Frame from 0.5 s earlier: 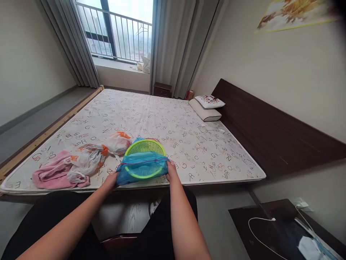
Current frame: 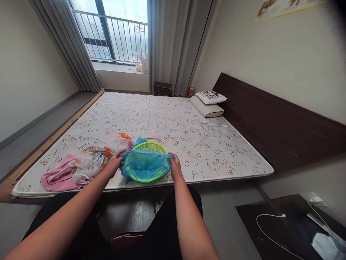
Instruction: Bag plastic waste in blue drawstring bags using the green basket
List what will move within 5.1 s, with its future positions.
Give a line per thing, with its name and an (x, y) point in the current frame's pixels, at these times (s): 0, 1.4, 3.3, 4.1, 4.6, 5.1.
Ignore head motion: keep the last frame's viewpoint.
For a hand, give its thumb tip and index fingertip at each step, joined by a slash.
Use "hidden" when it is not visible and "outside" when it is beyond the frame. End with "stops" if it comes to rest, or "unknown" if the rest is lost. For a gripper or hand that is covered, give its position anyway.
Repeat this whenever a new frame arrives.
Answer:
green plastic basket: (148, 162) (149, 185) (122, 178) (132, 172) (133, 169) (131, 171)
blue drawstring bag: (146, 165) (149, 184) (128, 175) (137, 170) (137, 169) (134, 171)
crumpled white and orange plastic bag: (120, 143) (120, 143) (112, 141) hidden hidden hidden
left hand: (126, 159)/(127, 151) (135, 165)/(135, 168) (121, 171)/(119, 175) (128, 169)/(127, 172) (126, 168)/(127, 170) (121, 163)/(126, 170)
right hand: (169, 158)/(168, 154) (167, 161)/(166, 161) (113, 141)/(117, 142) unknown

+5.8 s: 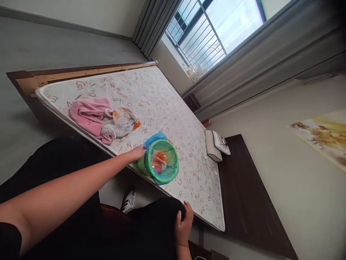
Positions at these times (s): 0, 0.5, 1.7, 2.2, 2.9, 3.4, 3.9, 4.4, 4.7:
left hand: (148, 153)/(148, 150) (143, 147)/(143, 143) (144, 144)/(143, 142) (145, 144)/(143, 144) stops
right hand: (181, 214)/(182, 205) (179, 205)/(181, 198) (177, 202)/(177, 196) (178, 202)/(177, 197) (177, 201)/(176, 198) stops

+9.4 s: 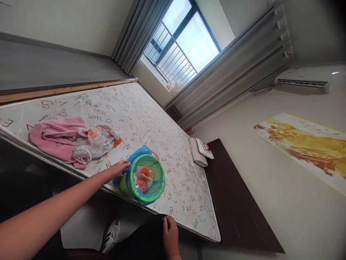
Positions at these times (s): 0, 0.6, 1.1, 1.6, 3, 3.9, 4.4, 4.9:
right hand: (165, 218)/(162, 221) (166, 218)/(162, 222) (166, 218)/(162, 222) (165, 217)/(162, 221) (167, 215)/(163, 217) (166, 217)/(163, 220) (165, 214)/(161, 216) (152, 194)/(150, 191)

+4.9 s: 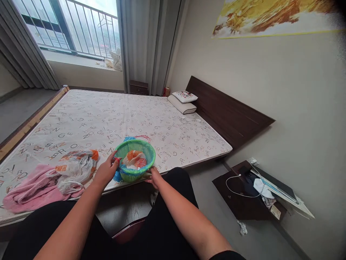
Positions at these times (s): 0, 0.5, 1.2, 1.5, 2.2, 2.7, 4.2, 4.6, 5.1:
green plastic basket: (135, 160) (132, 161) (133, 161) (134, 159) (133, 160) (134, 159) (135, 165) (138, 163) (145, 163)
blue drawstring bag: (134, 162) (132, 162) (133, 162) (133, 160) (133, 161) (134, 160) (135, 166) (138, 164) (144, 166)
crumpled white and orange plastic bag: (135, 160) (133, 162) (133, 162) (134, 161) (134, 161) (137, 161) (138, 167) (140, 166) (144, 167)
left hand: (119, 158)/(116, 151) (121, 162)/(118, 156) (121, 162)/(118, 156) (122, 158)/(116, 153) (124, 162)/(121, 154) (125, 163)/(125, 156) (128, 165)/(129, 163) (131, 163)/(132, 160) (127, 155)/(126, 153)
right hand: (148, 168)/(147, 167) (148, 165)/(150, 163) (149, 165)/(150, 164) (146, 168)/(147, 167) (150, 164)/(152, 164) (153, 162)/(154, 161) (151, 156)/(151, 156) (156, 153)/(158, 155) (158, 159)/(162, 157)

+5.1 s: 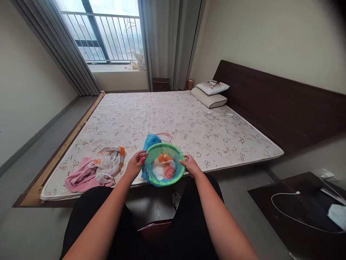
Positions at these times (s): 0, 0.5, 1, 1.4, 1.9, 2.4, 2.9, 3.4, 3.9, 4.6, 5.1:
green plastic basket: (164, 165) (161, 170) (162, 168) (159, 169) (159, 170) (159, 168) (152, 168) (167, 163) (165, 158) stops
blue drawstring bag: (163, 167) (163, 171) (165, 168) (164, 168) (161, 170) (161, 167) (160, 168) (165, 166) (172, 162) (171, 163) (160, 161)
crumpled white and orange plastic bag: (164, 167) (163, 171) (164, 167) (162, 168) (161, 170) (164, 160) (159, 162) (168, 164) (169, 163) (168, 164) (160, 160)
left hand: (146, 155)/(146, 151) (154, 169)/(155, 160) (147, 167)/(149, 153) (152, 174)/(155, 167) (145, 163)/(143, 158) (143, 160)/(143, 160) (162, 188)/(164, 189) (146, 167)/(149, 158) (154, 174)/(156, 161) (152, 166)/(154, 159) (135, 155)/(138, 152)
right hand: (178, 160)/(182, 157) (182, 157)/(186, 155) (181, 167)/(187, 164) (184, 164)/(187, 162) (179, 170)/(178, 161) (179, 172)/(182, 157) (172, 175)/(171, 161) (185, 162)/(185, 160) (204, 156)/(203, 157) (199, 154)/(203, 150) (195, 148)/(202, 146)

